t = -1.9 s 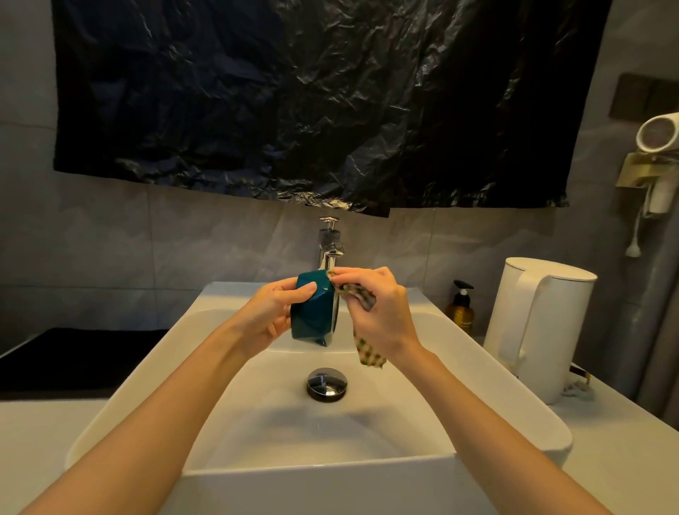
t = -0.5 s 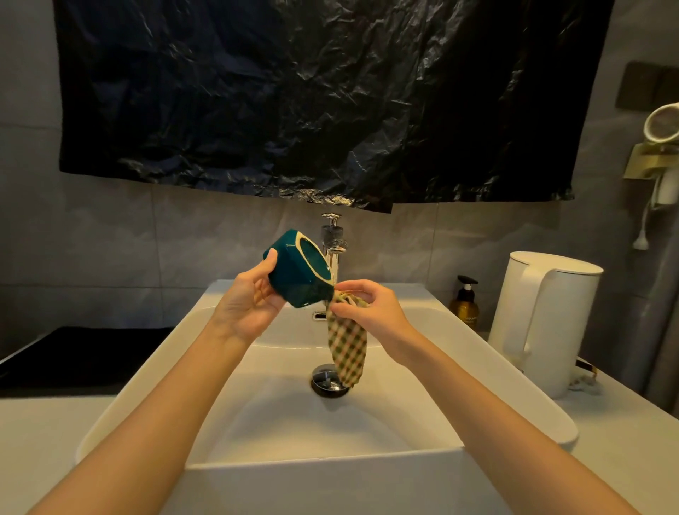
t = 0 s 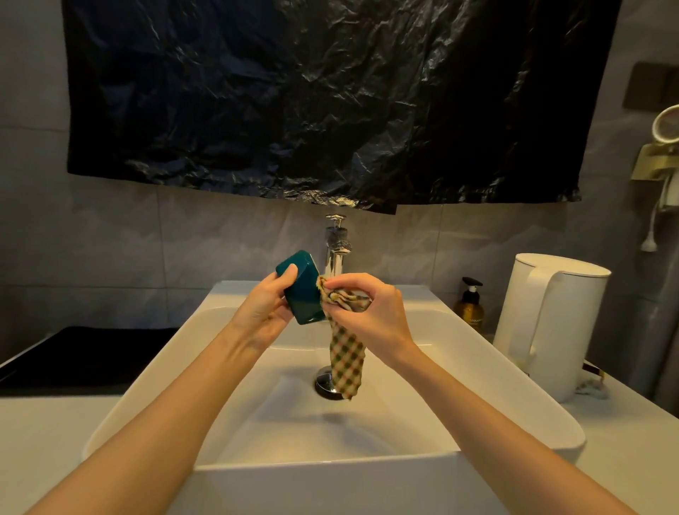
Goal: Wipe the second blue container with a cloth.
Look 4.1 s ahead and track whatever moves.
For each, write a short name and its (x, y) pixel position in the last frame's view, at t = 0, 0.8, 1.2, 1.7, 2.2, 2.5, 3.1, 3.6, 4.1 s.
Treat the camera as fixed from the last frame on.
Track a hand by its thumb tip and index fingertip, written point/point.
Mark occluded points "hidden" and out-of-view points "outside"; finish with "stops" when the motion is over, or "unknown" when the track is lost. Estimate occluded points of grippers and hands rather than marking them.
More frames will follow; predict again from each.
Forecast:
teal faceted ceramic container: (302, 287) (325, 301) (324, 304) (328, 294) (406, 331) (433, 363) (319, 378) (57, 389) outside
checkered cloth: (345, 340) (361, 331) (360, 330) (379, 321) (635, 434) outside hidden hidden hidden
left hand: (301, 268)/(306, 265) (322, 277)/(329, 274) (319, 278)/(327, 276) (330, 274)/(337, 270) (425, 319)/(428, 302) (461, 357)/(457, 335) (327, 402)/(335, 358) (14, 414)/(47, 391) outside
right hand: (322, 302)/(324, 281) (348, 290)/(349, 279) (347, 288)/(347, 277) (372, 277)/(375, 261) (575, 367)/(566, 353) (602, 458)/(582, 439) (357, 409)/(322, 315) (64, 415)/(43, 352) outside

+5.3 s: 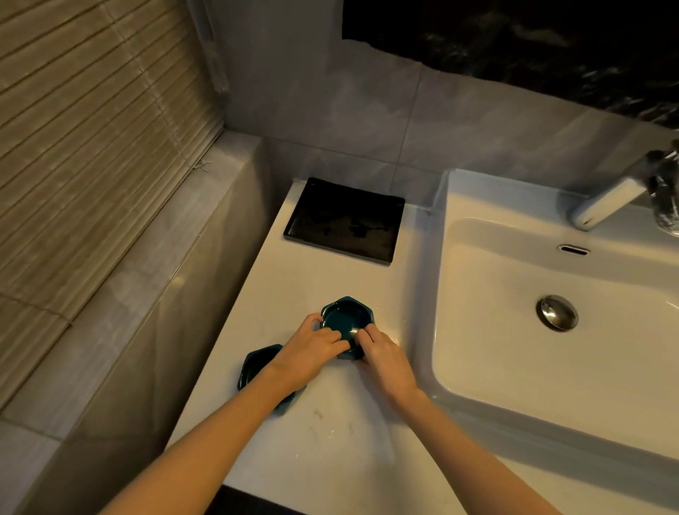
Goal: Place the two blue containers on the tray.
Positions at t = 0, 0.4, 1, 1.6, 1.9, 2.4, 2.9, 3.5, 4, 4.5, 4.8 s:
teal faceted ceramic container: (347, 324) (347, 323) (348, 330) (348, 330) (348, 330) (348, 330) (348, 330) (348, 330) (348, 330) (348, 326) (352, 309)
teal faceted ceramic container: (263, 375) (263, 375) (263, 375) (272, 362) (284, 286) (325, 209) (326, 202) (324, 196) stops
left hand: (307, 357)/(332, 356) (321, 356)/(340, 338) (243, 381)/(237, 369) (247, 369)/(243, 354) (262, 284)/(258, 275) (291, 217)/(302, 201) (296, 212)/(301, 193) (305, 204)/(300, 182) (305, 294)/(307, 275) (322, 326)/(330, 313) (328, 307)/(336, 288)
right hand: (362, 371)/(362, 353) (358, 356)/(354, 345) (290, 371)/(311, 362) (291, 368)/(292, 372) (305, 289)/(302, 304) (341, 211)/(343, 224) (341, 201)/(344, 216) (344, 196)/(355, 198) (363, 306)/(370, 296) (371, 327)/(376, 326) (377, 310)/(381, 310)

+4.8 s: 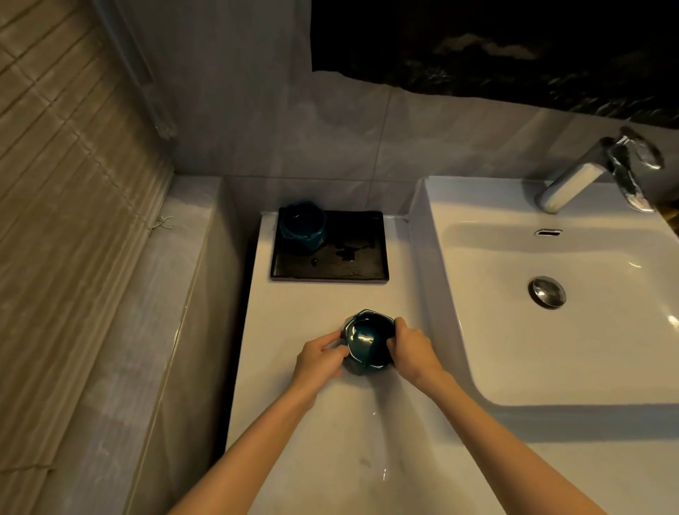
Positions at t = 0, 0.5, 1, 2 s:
teal faceted ceramic container: (369, 341) (359, 248) (356, 240) (355, 225)
left hand: (350, 349)/(352, 326) (335, 258)/(331, 242) (337, 253)/(337, 248) (341, 241)/(334, 235)
right hand: (394, 336)/(397, 333) (380, 236)/(382, 233) (371, 222)/(361, 212) (373, 219)/(374, 206)

